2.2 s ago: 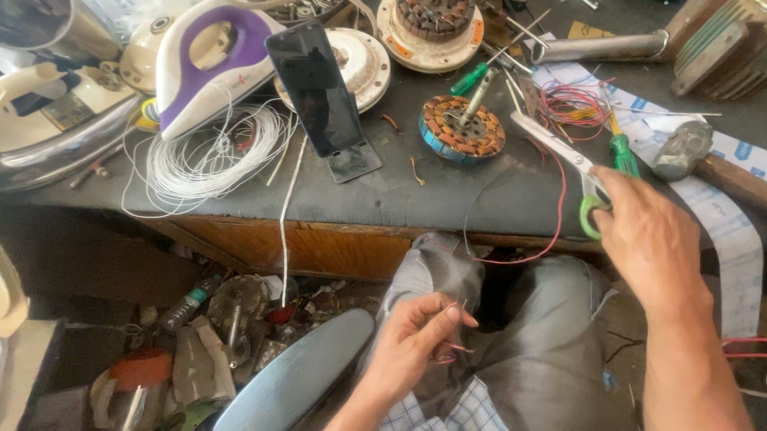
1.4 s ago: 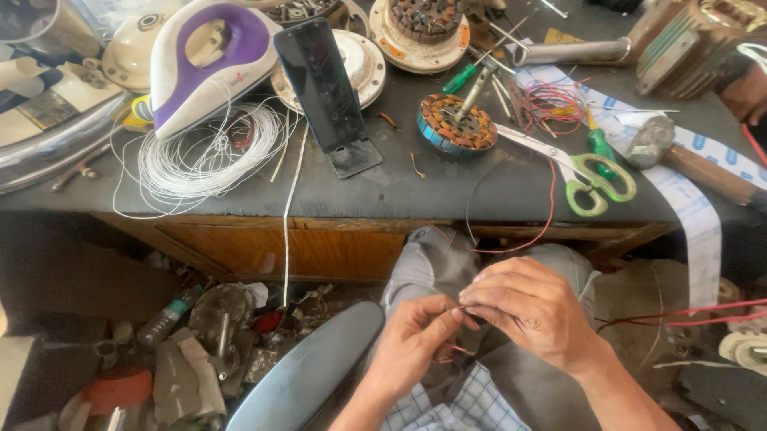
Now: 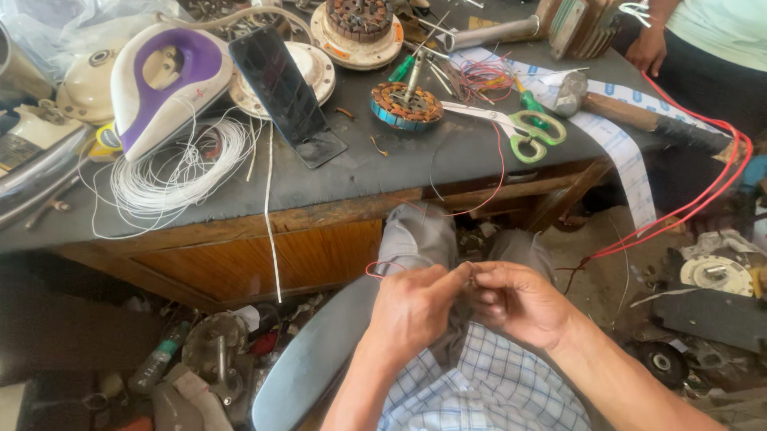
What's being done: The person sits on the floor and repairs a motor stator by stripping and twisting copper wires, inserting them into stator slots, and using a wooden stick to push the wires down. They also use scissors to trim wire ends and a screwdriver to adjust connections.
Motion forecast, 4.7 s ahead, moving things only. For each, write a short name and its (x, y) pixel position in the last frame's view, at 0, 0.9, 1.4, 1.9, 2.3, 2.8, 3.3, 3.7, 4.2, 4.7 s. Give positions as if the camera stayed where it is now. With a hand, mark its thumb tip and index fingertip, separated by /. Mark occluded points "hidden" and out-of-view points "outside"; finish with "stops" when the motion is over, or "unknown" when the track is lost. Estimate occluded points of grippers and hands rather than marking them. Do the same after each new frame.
red and black lead wires: (386, 269) (383, 273) (384, 277) (478, 278) (469, 294) (461, 312) (466, 291) (469, 288) (376, 280) (377, 275)
left hand: (446, 293)/(467, 263) (456, 283)/(468, 265) (463, 287)/(471, 269) (463, 287)/(470, 271) (464, 287)/(469, 277) (463, 281)/(469, 275) (464, 290)/(469, 282) (463, 292)/(464, 292) (464, 298)/(462, 293) (453, 295)/(460, 292)
right hand: (484, 271)/(471, 278) (488, 266)/(479, 277) (479, 279)/(488, 274) (499, 288)/(496, 272) (478, 280)/(486, 272) (474, 322)/(479, 307) (471, 292)/(477, 281) (484, 290)/(482, 276) (484, 289)/(485, 257) (491, 274)/(486, 264)

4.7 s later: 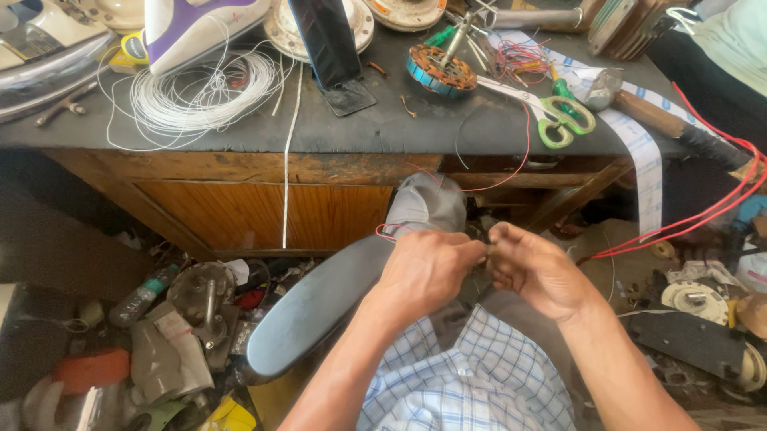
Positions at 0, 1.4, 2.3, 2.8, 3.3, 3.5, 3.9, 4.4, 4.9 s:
red and black lead wires: (389, 232) (384, 224) (383, 224) (384, 223) (385, 227) (386, 229) (388, 228) (391, 246) (493, 270)
left hand: (464, 260)/(471, 259) (459, 255)/(470, 244) (458, 256)/(473, 242) (461, 258)/(478, 242) (460, 259)/(477, 247) (463, 260)/(477, 247) (464, 266)/(472, 261) (474, 262)/(480, 256) (489, 276)/(488, 272)
right hand: (503, 248)/(497, 239) (490, 248)/(503, 235) (490, 251)/(502, 240) (495, 248)/(484, 251) (487, 254)/(498, 243) (489, 255)/(497, 247) (490, 262)/(490, 267) (492, 267)/(491, 258) (502, 275)/(505, 263)

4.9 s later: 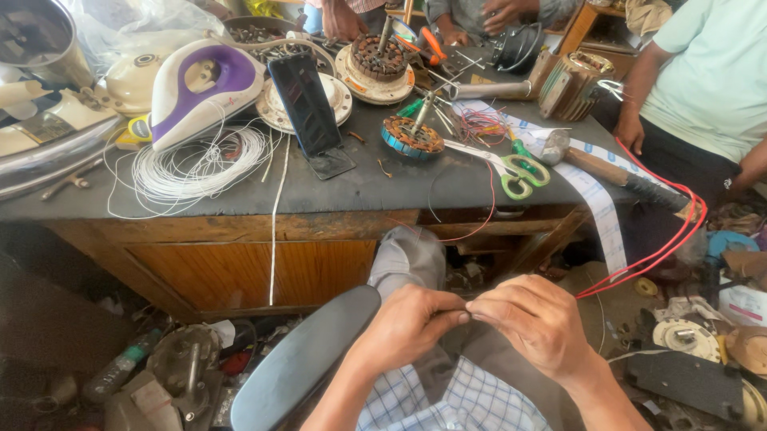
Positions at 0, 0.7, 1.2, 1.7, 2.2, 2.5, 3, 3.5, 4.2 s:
red and black lead wires: (467, 311) (398, 284) (395, 262) (485, 252) (479, 241) (470, 238) (432, 232) (441, 219) (447, 209)
left hand: (464, 317)/(465, 314) (473, 319)/(466, 318) (463, 292)/(462, 282) (475, 258)/(479, 259) (468, 242)/(468, 237) (458, 240)/(465, 233) (413, 190)/(427, 194) (393, 180)/(409, 183) (410, 185)/(425, 194)
right hand: (476, 315)/(476, 303) (489, 316)/(493, 301) (478, 294)/(475, 280) (498, 257)/(492, 244) (482, 255)/(489, 242) (475, 247)/(477, 238) (432, 256)/(432, 236) (470, 245)/(462, 239) (460, 211)/(460, 200)

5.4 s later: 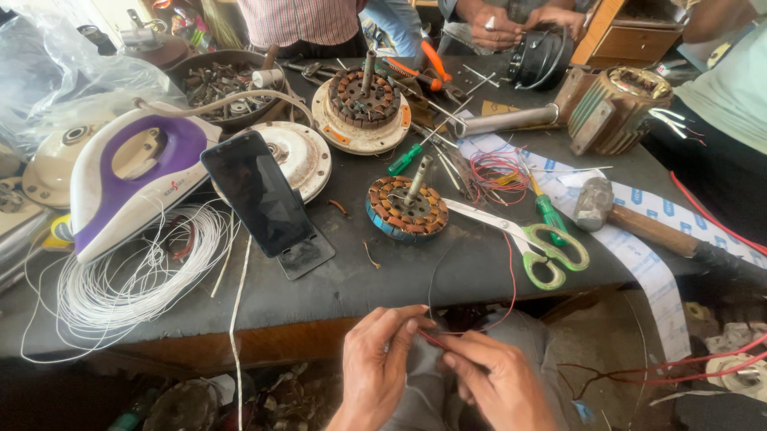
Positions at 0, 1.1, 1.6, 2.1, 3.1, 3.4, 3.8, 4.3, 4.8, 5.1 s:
red and black lead wires: (436, 336) (470, 131) (446, 133) (435, 137) (446, 137) (440, 129) (437, 130) (457, 124) (459, 139) (455, 155)
left hand: (414, 319)/(424, 308) (419, 323)/(434, 322) (423, 325)/(438, 327) (425, 326)/(440, 328) (403, 306)/(402, 275) (384, 213)/(376, 176) (378, 191)/(375, 161) (386, 195)/(383, 167) stops
right hand: (449, 359)/(434, 338) (498, 133)/(483, 136) (471, 125)/(458, 132) (454, 117)/(440, 130) (434, 151)/(434, 138) (426, 144)/(427, 135) (423, 143)/(424, 128) (439, 133)/(442, 124) (444, 154)/(444, 143) (445, 165)/(447, 155)

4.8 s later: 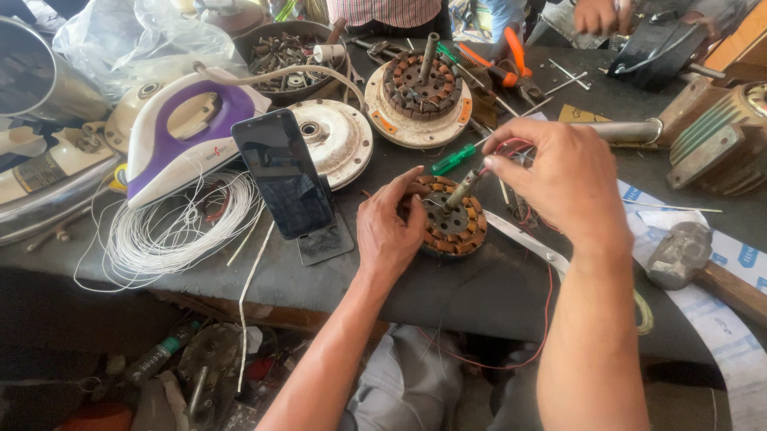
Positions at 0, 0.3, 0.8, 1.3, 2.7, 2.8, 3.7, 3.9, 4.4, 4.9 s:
red and black lead wires: (509, 146) (500, 165) (488, 180) (481, 162) (464, 143) (464, 143) (464, 143) (464, 143) (464, 143) (440, 135)
yellow-handled screwdriver: hidden hidden hidden hidden (573, 204) (571, 206) (577, 188) (598, 171) stops
tangled coil of red wire: (556, 197) (556, 197) (556, 197) (556, 197) (556, 197) (556, 197) (551, 191) (560, 182) (568, 183) (568, 194)
left hand: (415, 198)/(419, 167) (414, 197)/(421, 169) (411, 198)/(419, 172) (411, 194)/(416, 169) (415, 202)/(410, 171) (415, 200)/(409, 169) (385, 191)/(392, 176) (384, 186)/(386, 164) (443, 191)/(421, 142) (448, 147)/(463, 148)
right hand: (486, 162)/(490, 149) (484, 176)/(490, 164) (485, 195)/(480, 168) (479, 176)/(470, 156) (603, 231)/(605, 212) (589, 230)/(590, 209) (567, 198)/(570, 178) (592, 181)/(600, 150) (611, 171)/(613, 161) (611, 169)/(619, 143)

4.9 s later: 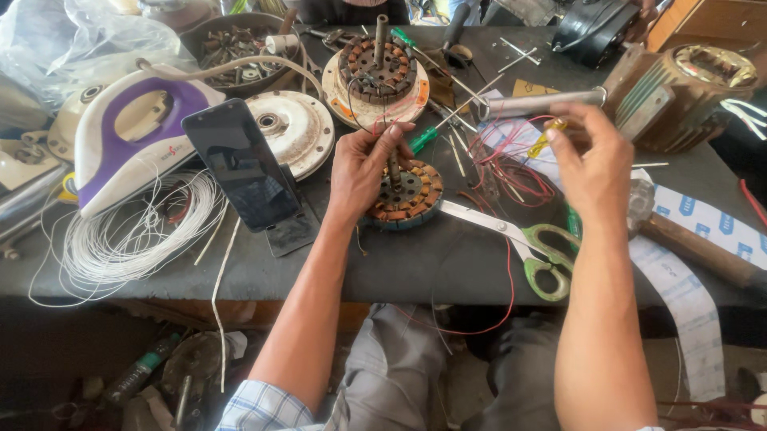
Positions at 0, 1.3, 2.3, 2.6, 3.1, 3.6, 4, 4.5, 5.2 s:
red and black lead wires: (386, 114) (367, 100) (356, 106) (355, 105) (367, 103) (397, 124) (409, 142) (417, 151) (428, 137)
copper-wound stator with blue rim: (404, 194) (396, 199) (398, 200) (399, 200) (402, 200) (410, 211) (421, 215) (420, 217) (412, 219)
yellow-handled screwdriver: (542, 142) (424, 173) (436, 167) (445, 172) (470, 150) (529, 156) stops
tangled coil of red wire: (513, 162) (518, 183) stops
left hand: (399, 127)/(414, 127) (388, 132)/(410, 130) (384, 134)/(414, 134) (386, 133)/(414, 126) (396, 136)/(422, 127) (422, 152)/(438, 139) (433, 164)/(444, 147) (438, 173)/(445, 156) (442, 140)/(451, 157)
right hand: (552, 136)/(557, 111) (412, 169)/(439, 153) (447, 146)/(465, 141) (457, 156)/(474, 150) (491, 134)/(505, 129) (427, 192)/(432, 179) (418, 207)/(430, 193) (409, 208)/(425, 197) (413, 211)/(425, 209)

